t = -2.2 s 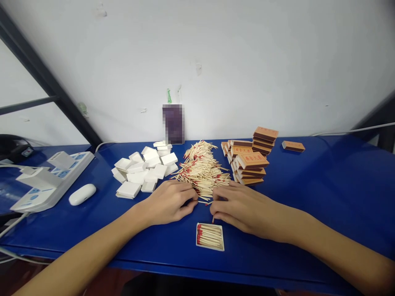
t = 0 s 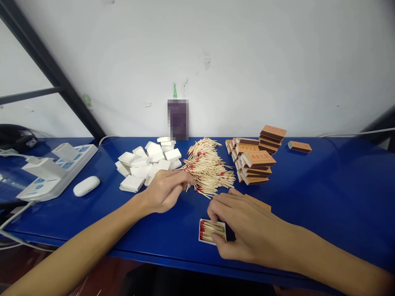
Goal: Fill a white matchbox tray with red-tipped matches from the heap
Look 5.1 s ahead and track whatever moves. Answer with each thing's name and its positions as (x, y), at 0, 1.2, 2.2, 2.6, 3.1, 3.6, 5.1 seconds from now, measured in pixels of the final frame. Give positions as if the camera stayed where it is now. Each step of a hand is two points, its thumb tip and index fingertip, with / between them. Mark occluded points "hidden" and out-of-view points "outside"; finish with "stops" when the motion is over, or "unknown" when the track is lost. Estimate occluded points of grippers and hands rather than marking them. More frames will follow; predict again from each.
white matchbox tray with matches: (212, 232) (212, 232) (212, 232) (212, 232) (212, 232) (212, 232) (222, 216)
small bunch of red-tipped matches: hidden hidden (210, 199) (216, 203) (215, 203) (214, 223) hidden
left hand: (180, 180)/(193, 187) (193, 191)/(199, 192) (198, 200)/(199, 200) (202, 201)/(201, 202) (201, 207)/(202, 201) (199, 222)/(203, 208) (193, 207)/(195, 207)
right hand: (218, 229)/(220, 229) (212, 197)/(210, 197) (216, 200)/(217, 202) (219, 203)/(219, 206) (221, 203)/(221, 206) (225, 228)/(224, 231) (227, 222)/(225, 218)

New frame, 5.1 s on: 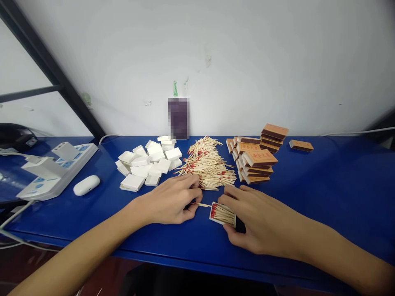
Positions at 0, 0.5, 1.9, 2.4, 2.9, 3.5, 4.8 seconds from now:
white matchbox tray with matches: (223, 215) (213, 208) (207, 208) stops
red-tipped match: (201, 205) (197, 213) hidden hidden hidden hidden hidden
left hand: (193, 206)/(195, 206) (186, 213)/(192, 214) (195, 202)/(197, 203) (195, 189)/(200, 190) (195, 189)/(201, 189) (197, 190)/(201, 191) (197, 191)/(201, 192)
right hand: (228, 221)/(226, 217) (221, 214)/(207, 196) (212, 219)/(216, 210) (219, 191)/(213, 192) (219, 192)/(213, 192) (218, 191)/(216, 194) (219, 193)/(220, 197)

